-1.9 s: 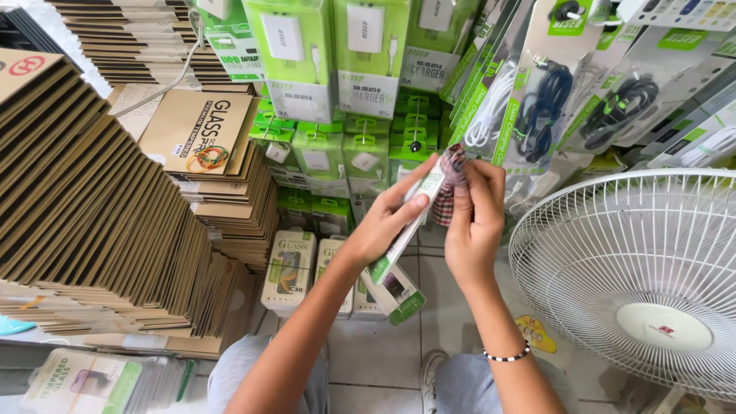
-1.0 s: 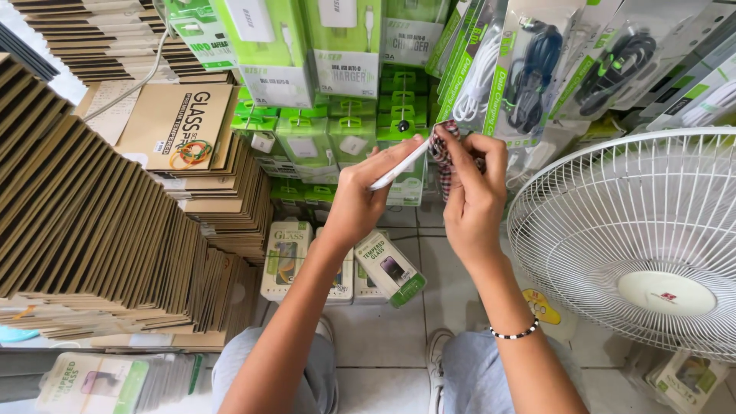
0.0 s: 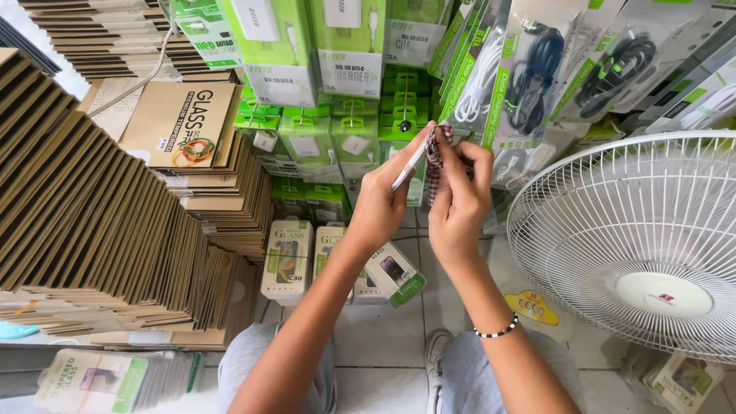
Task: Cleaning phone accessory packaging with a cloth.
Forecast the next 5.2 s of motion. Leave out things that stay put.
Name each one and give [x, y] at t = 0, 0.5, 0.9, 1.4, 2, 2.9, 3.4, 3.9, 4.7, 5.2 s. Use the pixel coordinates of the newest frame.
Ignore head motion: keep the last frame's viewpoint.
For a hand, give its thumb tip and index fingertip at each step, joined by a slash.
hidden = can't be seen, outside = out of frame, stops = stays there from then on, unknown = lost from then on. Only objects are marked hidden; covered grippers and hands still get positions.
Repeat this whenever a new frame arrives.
red checkered cloth: [436, 161] [404, 180] [413, 177] [435, 184] [424, 179] [440, 165] [409, 178] [415, 155] [358, 228] [376, 222]
tempered glass package: [412, 163] [361, 152] [349, 151] [347, 149] [363, 177] [412, 174] [393, 216] [390, 219] [362, 190] [351, 198]
left hand: [410, 165]/[432, 130] [358, 161]/[407, 114] [376, 154]/[413, 123] [382, 154]/[417, 129] [367, 194]/[415, 177] [404, 195]/[424, 148] [383, 150]/[411, 166] [389, 162]/[405, 180] [354, 139]/[363, 164] [326, 158]/[356, 181]
right hand: [445, 164]/[436, 134] [415, 185]/[391, 160] [424, 186]/[395, 165] [448, 175]/[429, 157] [434, 180]/[413, 185] [450, 163]/[436, 139] [404, 182]/[397, 153] [424, 174]/[399, 155] [374, 238]/[340, 233] [385, 236]/[372, 241]

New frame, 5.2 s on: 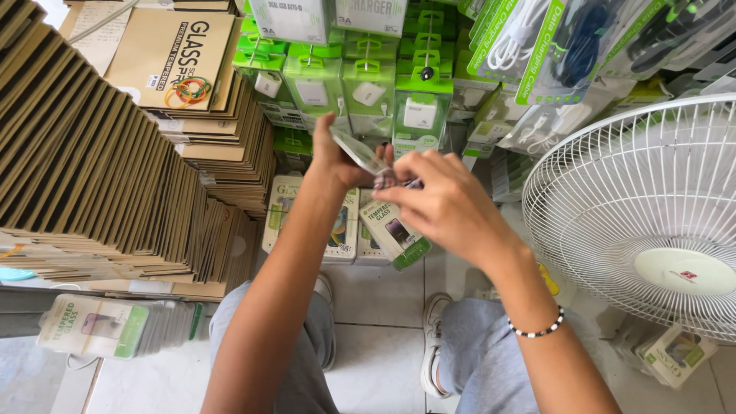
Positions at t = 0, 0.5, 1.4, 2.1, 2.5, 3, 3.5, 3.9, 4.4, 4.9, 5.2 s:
red checkered cloth: [389, 181] [436, 154] [416, 144] [354, 185] [419, 115] [419, 114] [431, 123] [395, 148] [458, 98] [441, 164] [407, 168]
tempered glass package: [359, 153] [395, 135] [403, 154] [397, 121] [427, 135] [427, 130] [427, 140] [413, 163] [424, 176] [424, 149] [389, 193]
left hand: [333, 106]/[364, 136] [377, 111]/[337, 132] [392, 109]/[454, 123] [359, 110]/[389, 75] [396, 112]/[425, 113] [390, 121]/[421, 118] [390, 129]/[419, 129] [385, 99]/[429, 69] [429, 102]/[461, 96] [433, 133]/[415, 103] [374, 136]/[369, 153]
right hand: [398, 196]/[383, 201] [446, 133]/[438, 103] [428, 142]/[398, 129] [358, 199]/[341, 177] [421, 127]/[415, 98] [420, 129]/[412, 101] [433, 137]/[423, 115] [395, 165]/[388, 137] [455, 106]/[463, 71] [433, 140]/[437, 125] [388, 172]/[393, 165]

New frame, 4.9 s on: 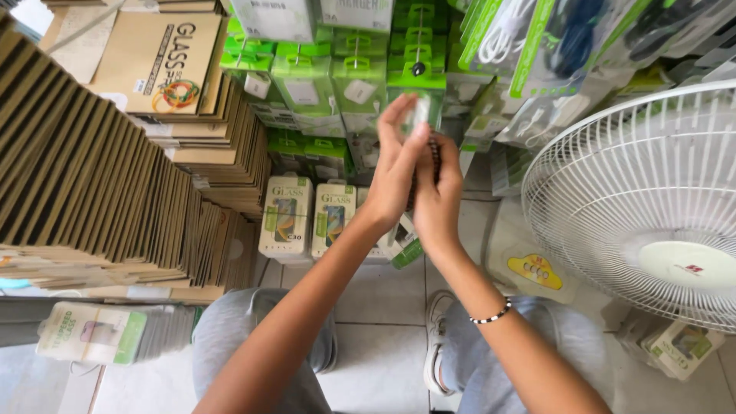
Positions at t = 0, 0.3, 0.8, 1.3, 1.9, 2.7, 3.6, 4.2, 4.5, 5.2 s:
red checkered cloth: [434, 159] [400, 164] [402, 175] [409, 172] [566, 285] [547, 357] [546, 367] [566, 397] [589, 395] [680, 258]
tempered glass package: [416, 144] [383, 189] [384, 204] [388, 213] [402, 231] stops
tempered glass package: hidden hidden hidden hidden [540, 316] [508, 312] [507, 321] [529, 353] [548, 343] [594, 217]
left hand: [424, 127]/[405, 96] [365, 132]/[361, 150] [353, 174]/[348, 194] [365, 182]/[358, 196] [496, 270]/[512, 267] [509, 347]/[497, 336] [498, 338]/[485, 321] [553, 363]/[531, 340] [541, 342]/[532, 332] [592, 204]/[562, 168]
right hand: [424, 134]/[428, 119] [380, 168]/[386, 161] [396, 183]/[400, 177] [405, 178]/[409, 170] [564, 276]/[555, 252] [538, 351]/[540, 341] [546, 353]/[542, 348] [572, 383]/[569, 379] [597, 382]/[597, 375] [654, 238]/[707, 210]

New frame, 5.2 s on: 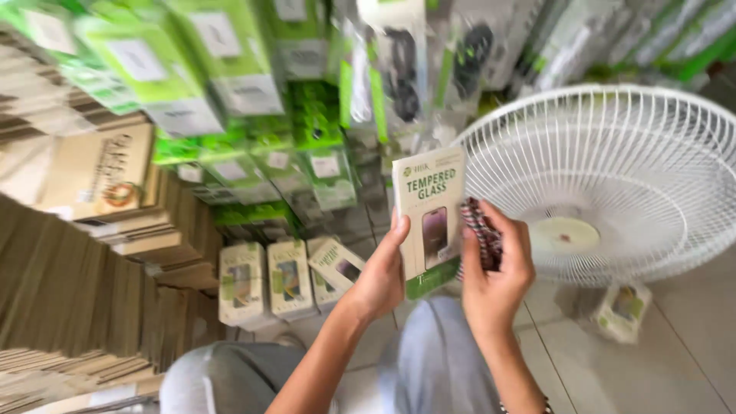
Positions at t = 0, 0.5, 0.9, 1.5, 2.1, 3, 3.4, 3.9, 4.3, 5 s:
red checkered cloth: [480, 236] [332, 136] [332, 120] [293, 128] [283, 147] [332, 145] [328, 137] [336, 133] [290, 141] [340, 121]
tempered glass package: [431, 222] [329, 177] [321, 181] [311, 194] [309, 201] [328, 188] [324, 176] [325, 165] [322, 163] [336, 173]
left hand: [408, 213]/[412, 193] [281, 149]/[330, 158] [280, 168]/[331, 160] [284, 160]/[298, 133] [290, 164]/[314, 149] [292, 158]/[329, 153] [285, 156]/[331, 146] [284, 147]/[334, 145] [280, 150]/[325, 151] [314, 139]/[349, 151]
right hand: [464, 227]/[480, 201] [325, 133]/[313, 112] [322, 119]/[314, 104] [307, 138]/[288, 133] [287, 163]/[276, 139] [336, 138]/[334, 106] [336, 136]/[330, 101] [345, 134]/[340, 97] [310, 157]/[293, 120] [342, 134]/[336, 96]

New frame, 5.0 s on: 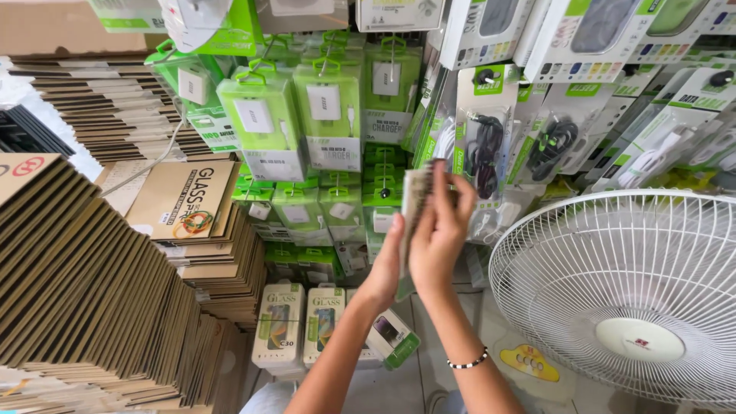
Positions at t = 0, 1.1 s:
red checkered cloth: [432, 184] [359, 243]
tempered glass package: [414, 230] [372, 205]
left hand: [405, 198]/[425, 209] [335, 184]/[393, 180]
right hand: [430, 196]/[435, 163] [371, 253]/[353, 228]

